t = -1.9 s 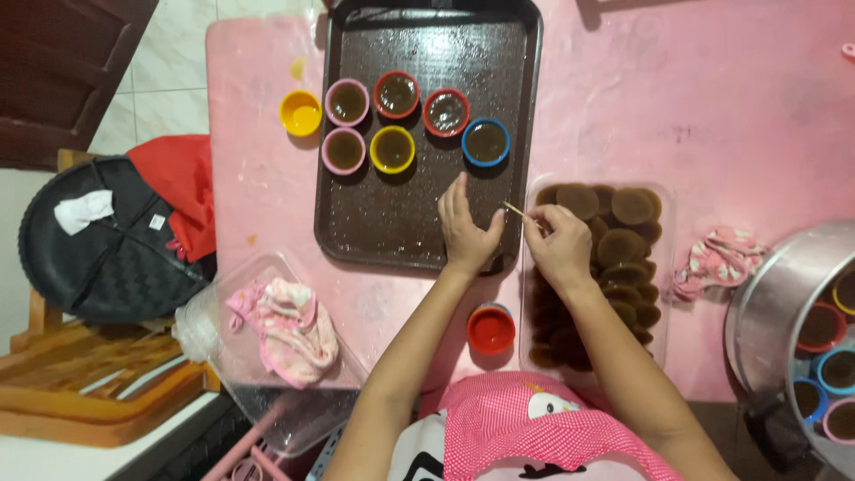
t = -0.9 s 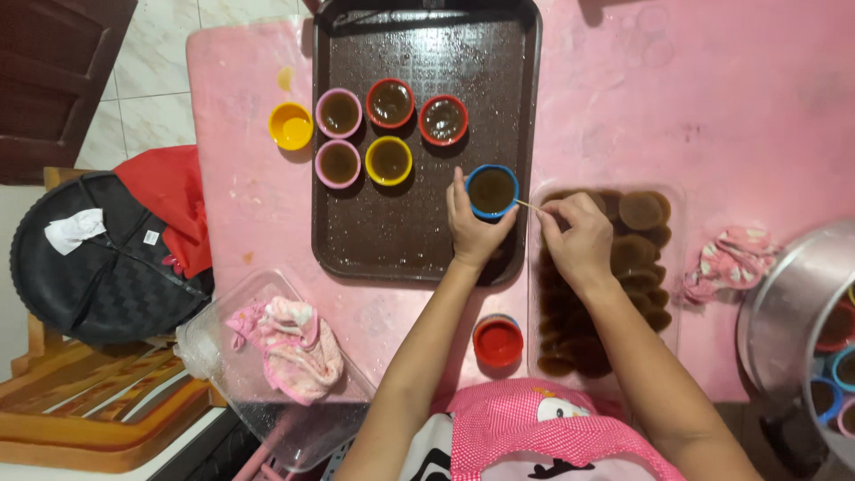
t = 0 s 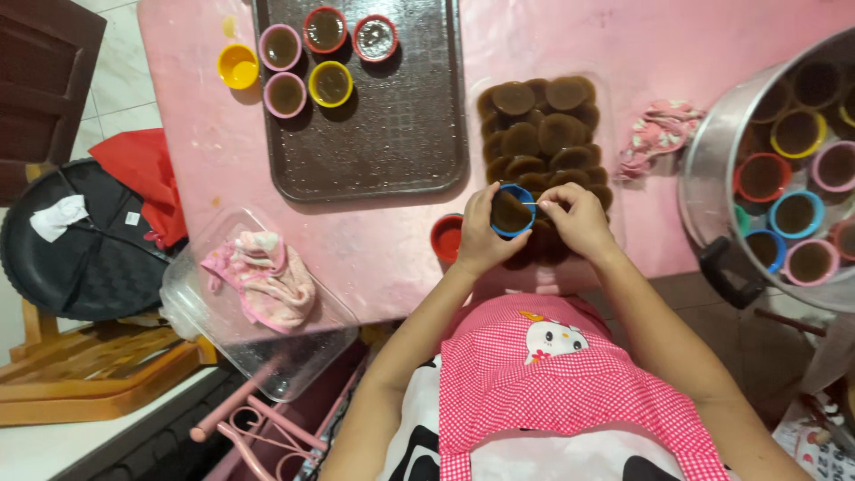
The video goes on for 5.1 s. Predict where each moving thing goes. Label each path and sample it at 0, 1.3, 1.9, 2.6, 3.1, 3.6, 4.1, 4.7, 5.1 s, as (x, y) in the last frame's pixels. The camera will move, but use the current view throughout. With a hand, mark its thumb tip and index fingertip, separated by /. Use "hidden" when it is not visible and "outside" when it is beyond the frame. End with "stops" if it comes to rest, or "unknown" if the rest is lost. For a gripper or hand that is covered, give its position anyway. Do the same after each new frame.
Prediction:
wooden toothpick: (534, 203) (553, 178) (492, 211) (421, 147) (405, 115) (397, 111) (398, 125) (476, 191) (518, 185)
blue plastic mold cup: (510, 210) (497, 203) (450, 245) stops
yellow plastic mold cup: (330, 84) (330, 84) (330, 84) (330, 84) (330, 84) (346, 90) (382, 139) (454, 196) (515, 213)
round brown rice cake: (508, 211) (545, 166) stops
round brown rice cake: (330, 84) (330, 84) (330, 84) (330, 84) (330, 84) (346, 90) (383, 140) (454, 196) (512, 213)
left hand: (529, 231)/(497, 184) (523, 222)/(479, 186) (474, 268)/(418, 233) (411, 164)/(362, 138) (359, 106)/(302, 91) (371, 94)/(314, 77) (404, 148)/(354, 124) (476, 212)/(433, 177) (535, 235)/(500, 190)
right hand: (541, 204)/(539, 202) (566, 176)/(565, 173) (501, 210)/(501, 210) (432, 147)/(429, 141) (412, 116)/(411, 113) (406, 110)/(406, 107) (407, 125)/(408, 123) (478, 191)/(478, 191) (542, 207)/(539, 207)

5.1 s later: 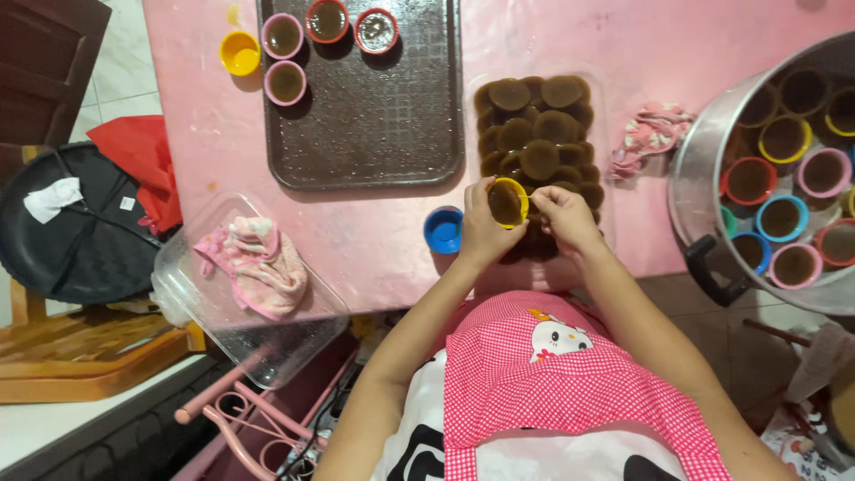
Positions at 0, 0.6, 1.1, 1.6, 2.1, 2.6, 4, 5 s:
wooden toothpick: (511, 175) (564, 172) (559, 193) (555, 194) (560, 191) (558, 181) (416, 191) (356, 109)
yellow plastic mold cup: (506, 202) (526, 192) (533, 196) (480, 215) (449, 227) (441, 230) stops
round brown rice cake: (504, 203) (535, 186) (551, 183) (544, 187) (546, 186) (543, 177) (515, 157) hidden
left hand: (526, 224)/(493, 177) (544, 217)/(516, 169) (552, 220)/(524, 173) (511, 229)/(461, 198) (477, 240)/(426, 211) (481, 237)/(427, 199) (403, 196)/(352, 172) (316, 102)/(265, 85)
right hand: (534, 198)/(531, 198) (577, 170)/(574, 171) (565, 190)/(565, 189) (559, 193)/(559, 191) (565, 192)/(568, 188) (563, 183)/(566, 181) (420, 190)/(420, 185) (367, 106)/(368, 106)

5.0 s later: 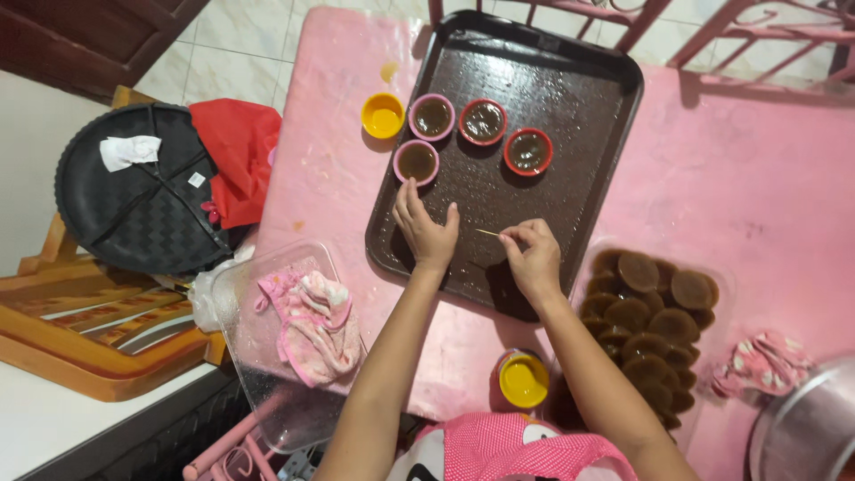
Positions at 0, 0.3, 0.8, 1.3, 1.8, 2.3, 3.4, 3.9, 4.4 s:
wooden toothpick: (490, 232) (484, 222) (487, 236) (540, 306) (619, 405) (673, 441) (648, 401) (662, 385) (688, 399)
pink plastic mold cup: (415, 163) (416, 163) (428, 179) (499, 293) (577, 400) (623, 422) (627, 412) (611, 390) (598, 399)
round brown rice cake: (415, 163) (416, 163) (427, 179) (498, 301) (584, 427) (647, 464) (666, 473) (656, 412) (672, 451)
left hand: (452, 207)/(411, 178) (450, 186)/(396, 159) (448, 188)/(401, 156) (520, 325)/(484, 275) (605, 452)/(570, 384) (657, 475)/(629, 415) (659, 457)/(636, 404) (623, 427)/(636, 389) (641, 449)/(605, 396)
right hand: (503, 235)/(503, 234) (496, 224)/(499, 223) (498, 237)/(500, 238) (550, 313)/(554, 309) (628, 411)/(633, 408) (681, 449)/(682, 444) (655, 401)/(651, 398) (675, 390)/(666, 388) (703, 404)/(702, 402)

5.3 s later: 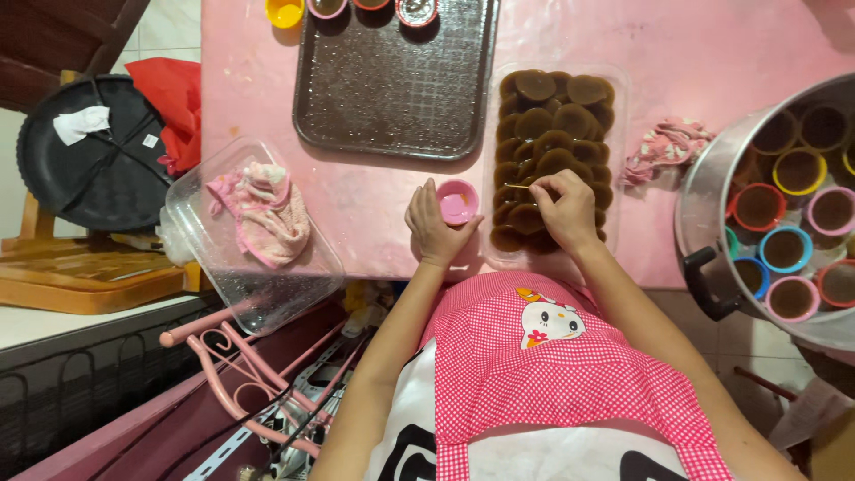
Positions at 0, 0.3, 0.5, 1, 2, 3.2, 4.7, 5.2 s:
wooden toothpick: (520, 186) (480, 187) (457, 181) (454, 116) (453, 27) (485, 129) (586, 187) (577, 170)
red plastic mold cup: (415, 8) (415, 8) (415, 8) (415, 8) (418, 13) (463, 138) (561, 190) (564, 172)
round brown rice cake: (415, 8) (415, 8) (415, 8) (415, 8) (417, 10) (460, 134) (568, 188) (566, 168)
left hand: (483, 217)/(430, 181) (461, 212)/(411, 176) (436, 197)/(401, 162) (436, 121)/(402, 86) (437, 19)/outside (484, 149)/(437, 99) (588, 205)/(548, 158) (578, 188)/(552, 131)
right hand: (534, 187)/(534, 186) (493, 186)/(493, 185) (466, 181)/(467, 181) (467, 118)/(465, 119) (463, 32)/(465, 27) (493, 136)/(494, 134) (593, 192)/(592, 192) (585, 175)/(581, 174)

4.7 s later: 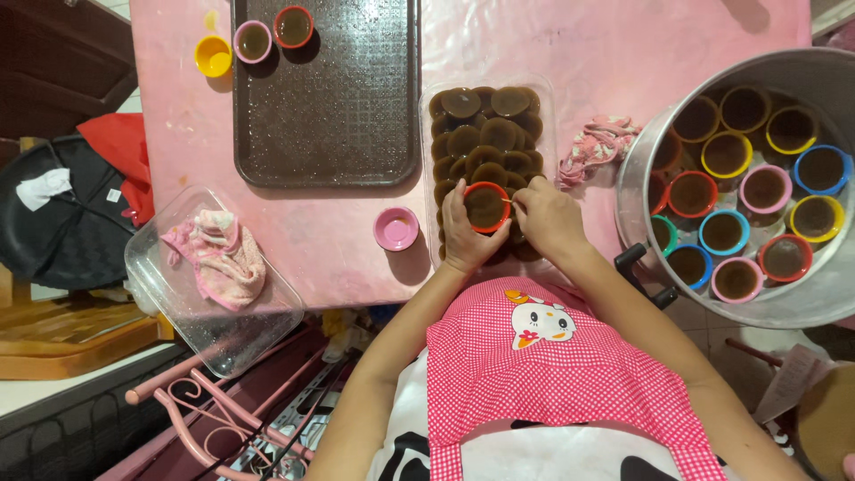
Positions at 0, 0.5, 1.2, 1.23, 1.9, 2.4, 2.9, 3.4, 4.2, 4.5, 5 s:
wooden toothpick: (509, 200) (502, 184) (512, 136) (511, 136) (514, 154) (474, 189) (418, 201) (369, 166) (326, 73) (325, 59) (331, 61)
red plastic mold cup: (485, 207) (487, 188) (464, 147) (463, 147) (445, 183) (399, 223) (393, 235) stops
round brown rice cake: (485, 207) (481, 187) (487, 132) stops
left hand: (509, 220)/(460, 181) (501, 203)/(462, 154) (480, 162)/(442, 106) (480, 162)/(441, 107) (473, 195)/(412, 160) (425, 234)/(364, 211) (402, 251)/(344, 211) (354, 180)/(293, 148) (315, 77)/(254, 50) (303, 48)/(242, 14) (312, 51)/(259, 13)
right hand: (516, 205)/(516, 205) (509, 187)/(506, 187) (517, 138)/(516, 135) (518, 137)/(516, 135) (526, 158)/(524, 156) (483, 196)/(485, 194) (425, 208)/(429, 207) (378, 171)/(382, 168) (334, 81)/(336, 81) (333, 67)/(335, 67) (339, 68)/(341, 68)

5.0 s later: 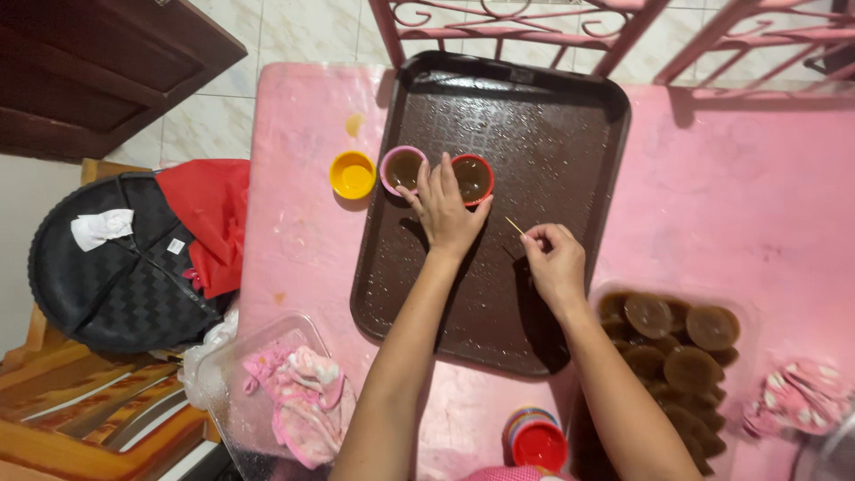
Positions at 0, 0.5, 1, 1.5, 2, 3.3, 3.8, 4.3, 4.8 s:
wooden toothpick: (516, 227) (539, 310) (598, 465) outside outside outside outside outside hidden
red plastic mold cup: (469, 179) (507, 297) (563, 440) outside outside outside outside outside outside
round brown rice cake: (469, 179) (508, 300) (566, 448) outside outside outside outside outside outside
left hand: (489, 200)/(446, 156) (536, 325)/(490, 276) outside/(561, 427) outside outside outside outside outside outside
right hand: (524, 239)/(527, 239) (548, 323)/(554, 323) (605, 480)/(606, 473) outside outside outside outside outside (689, 480)/(686, 480)

